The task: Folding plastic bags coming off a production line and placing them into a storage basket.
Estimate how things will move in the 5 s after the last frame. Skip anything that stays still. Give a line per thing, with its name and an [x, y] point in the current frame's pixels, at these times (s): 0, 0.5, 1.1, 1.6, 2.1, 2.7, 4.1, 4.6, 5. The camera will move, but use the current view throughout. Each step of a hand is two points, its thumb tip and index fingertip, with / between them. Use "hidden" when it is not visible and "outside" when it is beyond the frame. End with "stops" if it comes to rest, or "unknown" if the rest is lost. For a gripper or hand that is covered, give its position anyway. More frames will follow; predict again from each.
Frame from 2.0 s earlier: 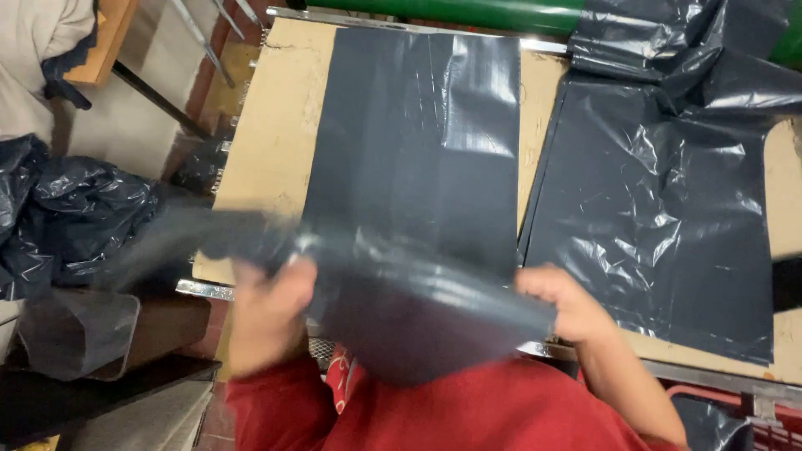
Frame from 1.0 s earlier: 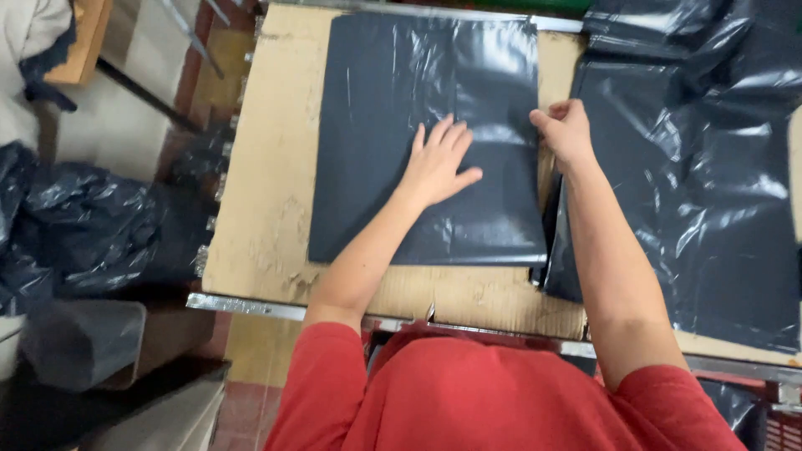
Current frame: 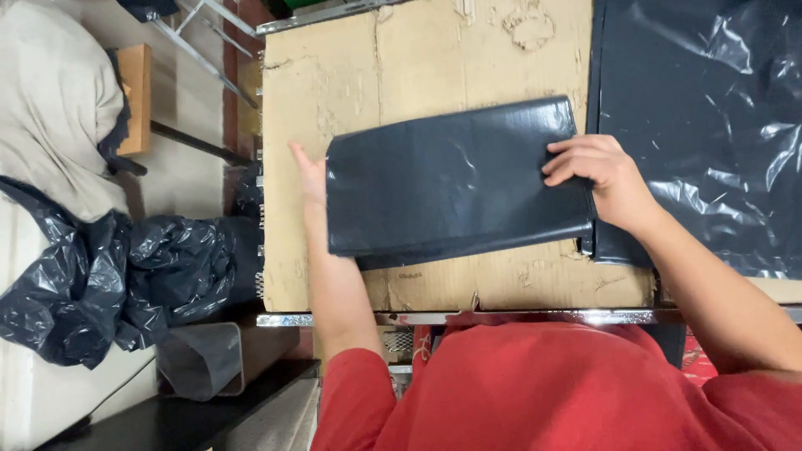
black plastic bag bundle: [454, 182] [457, 185] [459, 185] [471, 218] [425, 217] [419, 208] stops
black plastic bag bundle: [708, 125] [708, 125] [708, 125] [708, 125] outside [768, 128] [801, 196] [653, 127] [649, 134]
left hand: [300, 148]/[348, 140] [431, 162]/[401, 128] [401, 275]/[390, 239] [402, 199]/[426, 226] [393, 190]/[371, 179] [586, 251]/[626, 189] [559, 141]/[556, 167] [558, 123]/[528, 76] [554, 122]/[532, 81]
right hand: [546, 191]/[549, 185] [487, 196]/[468, 160] [449, 226]/[467, 163] [501, 279]/[488, 278] [774, 216]/[794, 197] outside outside [772, 37]/[792, 34] [775, 9]/outside

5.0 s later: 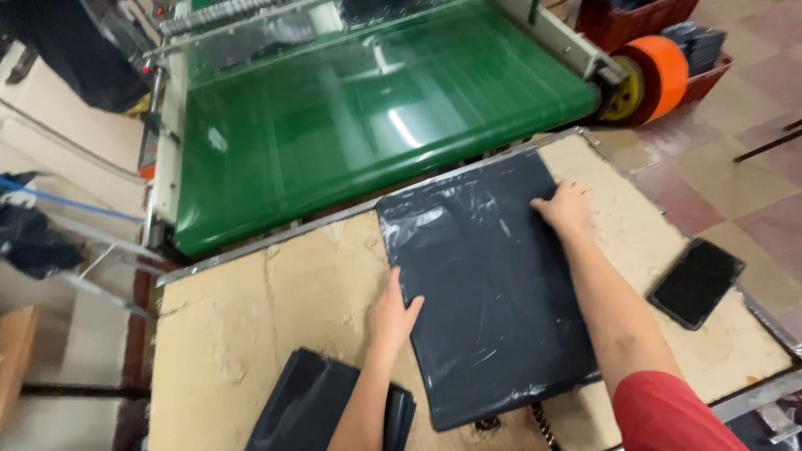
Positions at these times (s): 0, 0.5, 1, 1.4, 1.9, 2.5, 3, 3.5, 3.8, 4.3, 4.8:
black plastic bag bundle: [491, 294] [497, 284] [507, 305] [527, 314] [525, 318] [569, 332] [595, 323] [609, 337] [470, 358] [346, 406] [321, 431]
left hand: [421, 302]/[396, 273] [494, 329]/[485, 289] [460, 324]/[457, 286] [409, 344]/[415, 312] [467, 422]/[455, 411] [568, 382]/[547, 385] [543, 300]/[521, 300] [565, 300]/[547, 292] [418, 364]/[383, 361] [284, 372]/[275, 384] [331, 405]/[294, 373]
right hand: [532, 199]/[554, 191] [526, 192]/[547, 183] [569, 235]/[568, 230] [624, 308]/[620, 315] [620, 370]/[588, 333] [564, 423]/[559, 401] [643, 370]/[630, 367] [643, 368]/[636, 347] [528, 361]/[525, 324] [400, 404]/[401, 378] outside

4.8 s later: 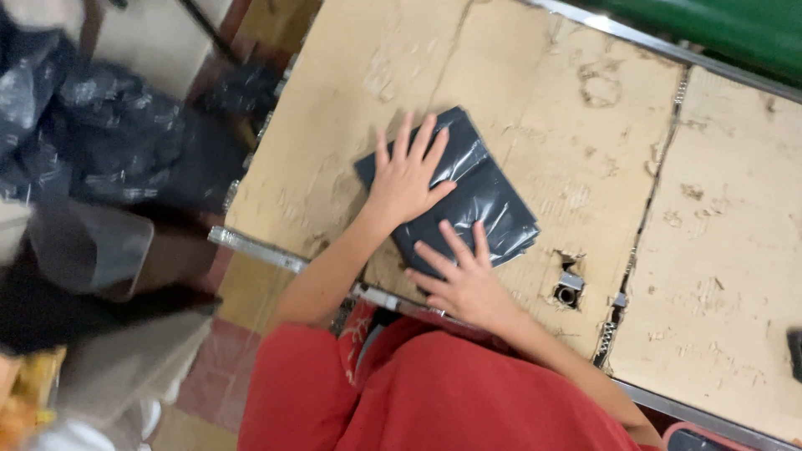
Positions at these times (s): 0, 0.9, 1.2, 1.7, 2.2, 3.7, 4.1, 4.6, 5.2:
black plastic bag bundle: [451, 194] [471, 235] [524, 284] [787, 371] outside outside outside outside hidden
left hand: [456, 184]/[447, 130] [481, 160]/[471, 138] [549, 244]/[556, 211] [667, 339]/[686, 288] [641, 340]/[641, 342] unknown
right hand: [425, 304]/[410, 272] [500, 240]/[545, 193] [543, 283]/[578, 235] [747, 430]/[759, 415] outside outside outside outside outside

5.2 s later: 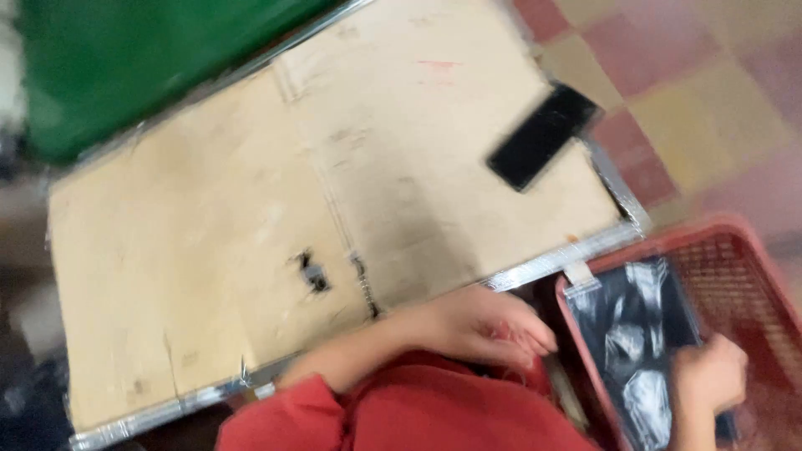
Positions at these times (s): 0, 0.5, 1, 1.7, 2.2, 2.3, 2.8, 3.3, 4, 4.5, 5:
black plastic bag bundle: hidden [39, 54] [68, 150] [89, 428] [167, 294] [163, 293] [188, 277] [197, 287] [194, 311] [183, 326] [198, 314]
black plastic bag bundle: hidden outside [248, 8] [305, 155] stops
left hand: [515, 353]/[533, 337] [140, 175]/[172, 173] [111, 227]/[141, 226] outside [144, 370]/[129, 370] [153, 379]/[141, 380] [214, 273]/[193, 250] [206, 268]/[194, 243] [211, 287]/[212, 269] [141, 347]/[139, 328] [116, 318]/[126, 303]
right hand: [692, 354]/[697, 341] [320, 102]/[322, 105] [361, 104]/[370, 117] [229, 385]/[243, 375] [264, 226]/[268, 221] [269, 229]/[271, 223] [285, 215]/[286, 208] [200, 167]/[222, 153] [224, 280]/[218, 281] [264, 311]/[259, 307] [175, 277]/[173, 253]

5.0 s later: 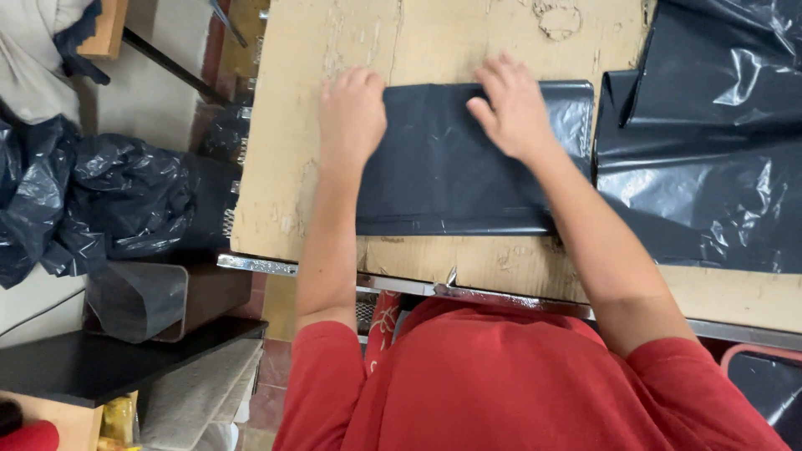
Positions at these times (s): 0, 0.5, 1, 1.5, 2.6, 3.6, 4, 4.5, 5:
black plastic bag bundle: [466, 158] [465, 162] [470, 161] [486, 193] [403, 184] stops
black plastic bag bundle: [714, 144] [714, 144] [714, 144] [714, 144] [781, 122] [690, 140] [665, 132] [680, 144] [715, 130]
left hand: [374, 100]/[387, 90] [461, 138]/[459, 99] [399, 236]/[396, 201] [414, 173]/[427, 197] [644, 189]/[645, 168] outside/[609, 36] [566, 65]/[551, 58] [660, 121]/[662, 73] [649, 74]/[663, 79]
right hand: [472, 103]/[476, 74] [478, 136]/[489, 97] [457, 204]/[466, 157] [492, 257]/[481, 257] outside outside [785, 112]/outside [783, 90]/outside outside

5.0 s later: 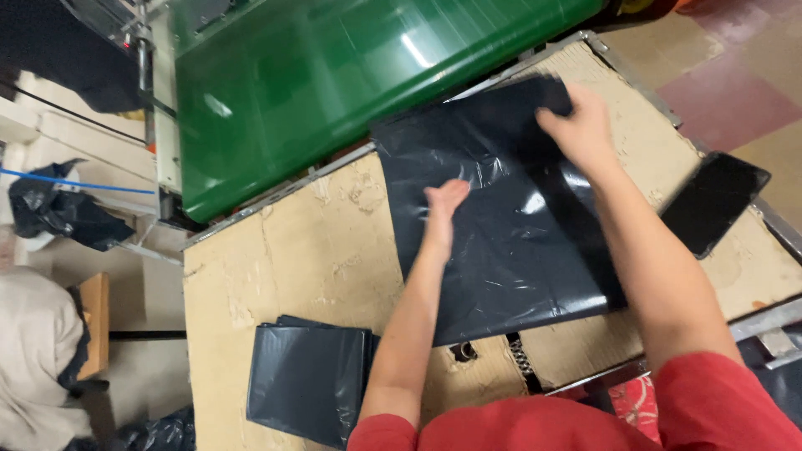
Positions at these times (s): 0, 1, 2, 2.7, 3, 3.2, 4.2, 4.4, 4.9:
black plastic bag bundle: [501, 213] [516, 249] [560, 263] [577, 259] [588, 276] [574, 291] [315, 367] [294, 375] [315, 375]
left hand: [439, 198]/[462, 186] [501, 246]/[482, 209] [492, 215]/[504, 243] [523, 209]/[510, 202] [539, 226]/[526, 218] [510, 280]/[495, 275] [275, 333]/[255, 336] [293, 334]/[257, 334] [303, 335]/[289, 313]
right hand: [550, 122]/[551, 114] [492, 222]/[495, 191] [620, 302]/[604, 299] [637, 282]/[612, 279] [630, 301]/[625, 285] [603, 292]/[617, 269] [358, 385]/[354, 345] outside/[310, 435] [336, 395]/[321, 350]

